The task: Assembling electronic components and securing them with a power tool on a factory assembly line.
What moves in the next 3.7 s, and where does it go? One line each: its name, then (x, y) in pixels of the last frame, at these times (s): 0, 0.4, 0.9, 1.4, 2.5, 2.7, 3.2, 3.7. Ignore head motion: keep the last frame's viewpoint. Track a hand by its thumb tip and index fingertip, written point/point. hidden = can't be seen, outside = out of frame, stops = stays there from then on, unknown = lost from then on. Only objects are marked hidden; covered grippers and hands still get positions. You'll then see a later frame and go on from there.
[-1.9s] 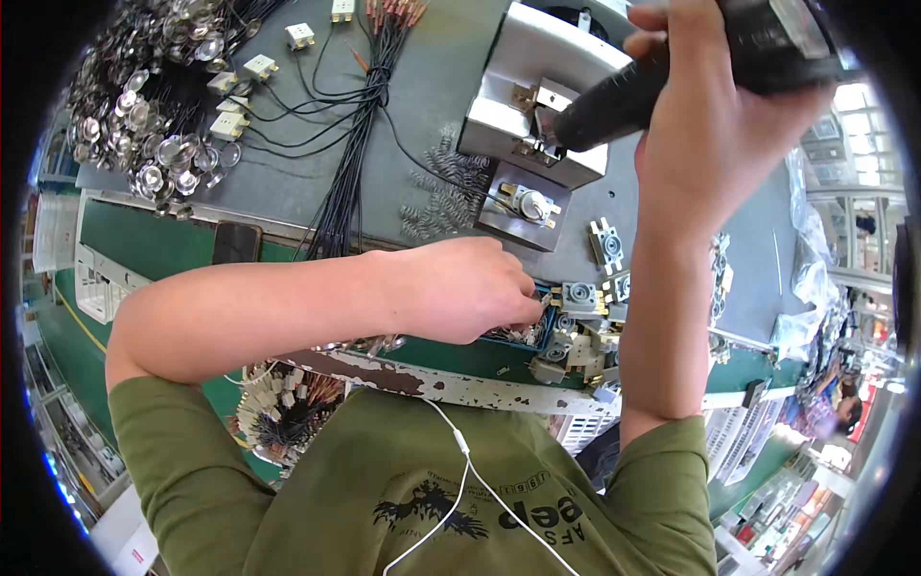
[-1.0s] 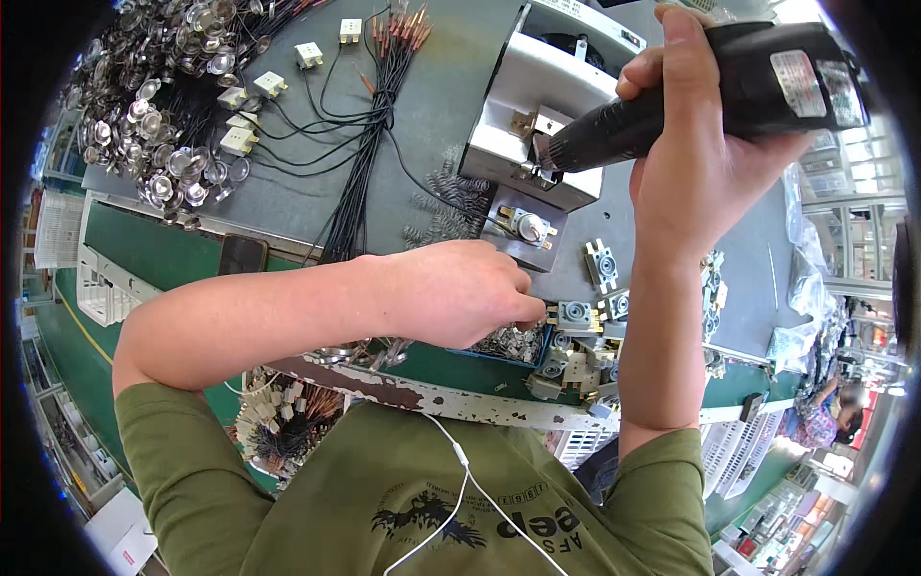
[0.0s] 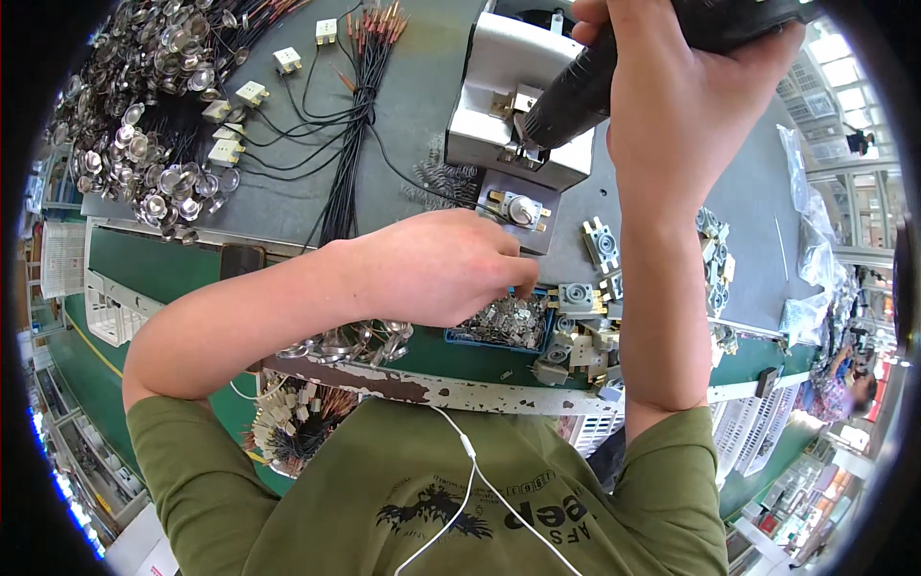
black electric screwdriver: (648, 55) (675, 62) (677, 49) (632, 40) (656, 114) (647, 110) (631, 103) (644, 113)
left hand: (495, 294)/(511, 288) (495, 292)/(510, 283) (497, 294)/(509, 288) (491, 298)/(507, 290) (485, 223)/(485, 211) (483, 223)/(487, 213) (496, 211)/(486, 188) (499, 221)/(503, 189)
right hand: outside outside outside outside (550, 58)/(666, 31) (534, 64)/(644, 33) (540, 67)/(582, 26) (515, 71)/(540, 39)

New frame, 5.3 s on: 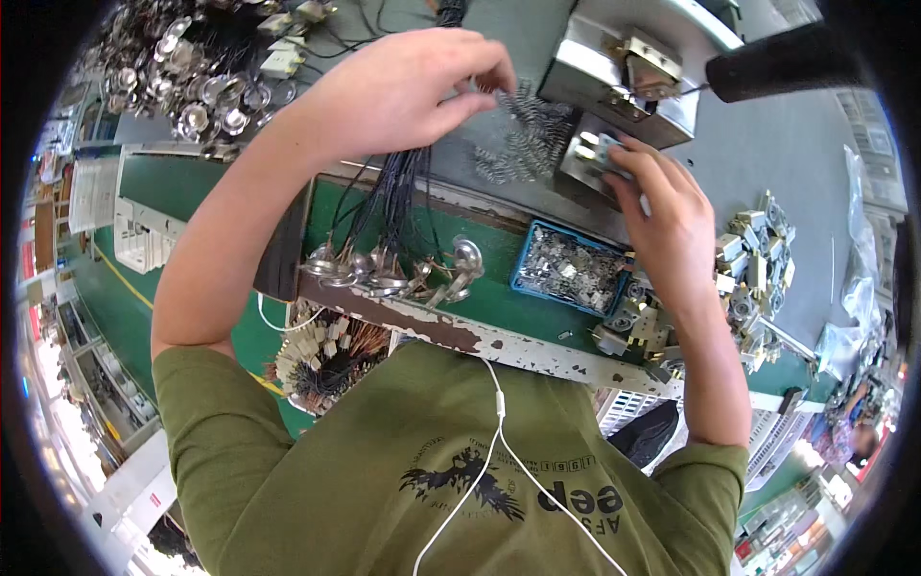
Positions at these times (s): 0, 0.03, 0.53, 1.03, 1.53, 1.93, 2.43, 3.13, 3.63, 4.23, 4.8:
round metal cap with black lead: hidden hidden (444, 254) (456, 254) (579, 261) (597, 261) (620, 260) (646, 227) (648, 219) (637, 194) (635, 186)
small coil spring: (497, 95) (485, 86) (481, 140) (476, 206) (538, 163) (582, 135) hidden hidden hidden hidden hidden
left hand: (484, 104)/(496, 88) (484, 95)/(499, 80) (391, 218)/(395, 220) (433, 204)/(459, 190) (466, 53)/(469, 43) (567, 136)/(588, 120) (589, 152)/(603, 143) (557, 219)/(572, 204) (554, 197)/(558, 185) (546, 169)/(558, 157) (552, 170)/(566, 164)
right hand: (616, 181)/(616, 158) (623, 180)/(624, 159) (467, 226)/(456, 194) (489, 299)/(464, 246) (577, 258)/(563, 259) (557, 246)/(548, 227) (583, 262)/(589, 208) (626, 244)/(636, 189) (634, 223)/(631, 180) (645, 190)/(620, 151) (654, 174)/(627, 152)

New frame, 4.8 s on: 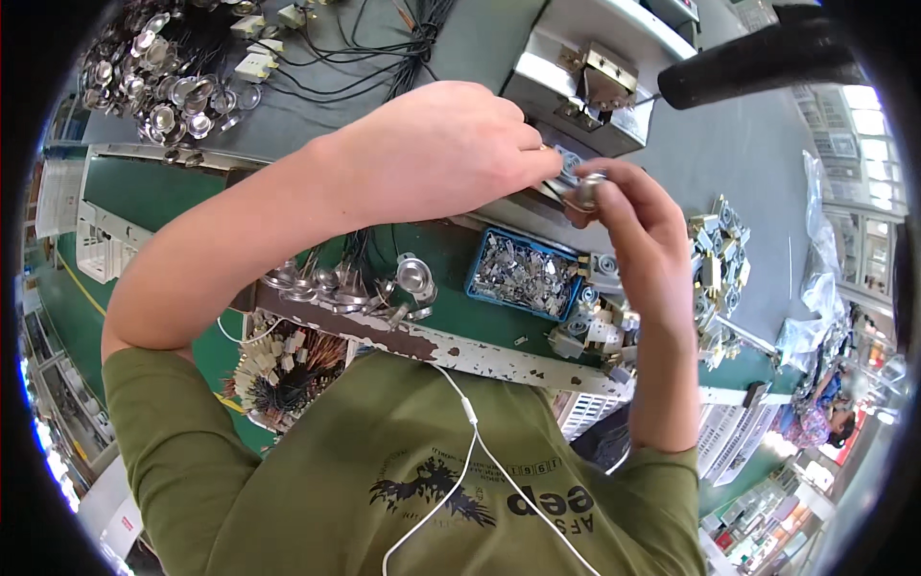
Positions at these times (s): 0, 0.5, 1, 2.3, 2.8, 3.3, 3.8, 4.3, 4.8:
black electric screwdriver: (763, 60) (763, 60) (763, 60) (787, 102) (763, 70) (703, 14) (730, 128) (725, 138) (725, 144)
round metal cap with black lead: (589, 192) (550, 209) (520, 242) (564, 165) stops
left hand: (506, 178)/(520, 172) (516, 213)/(500, 183) (487, 251)/(519, 226) (543, 176)/(561, 153) (540, 177)/(562, 155) (537, 179)/(561, 155) (545, 172)/(561, 146) stops
right hand: (607, 179)/(580, 159) (558, 224)/(554, 176) (574, 210)/(600, 148) unknown

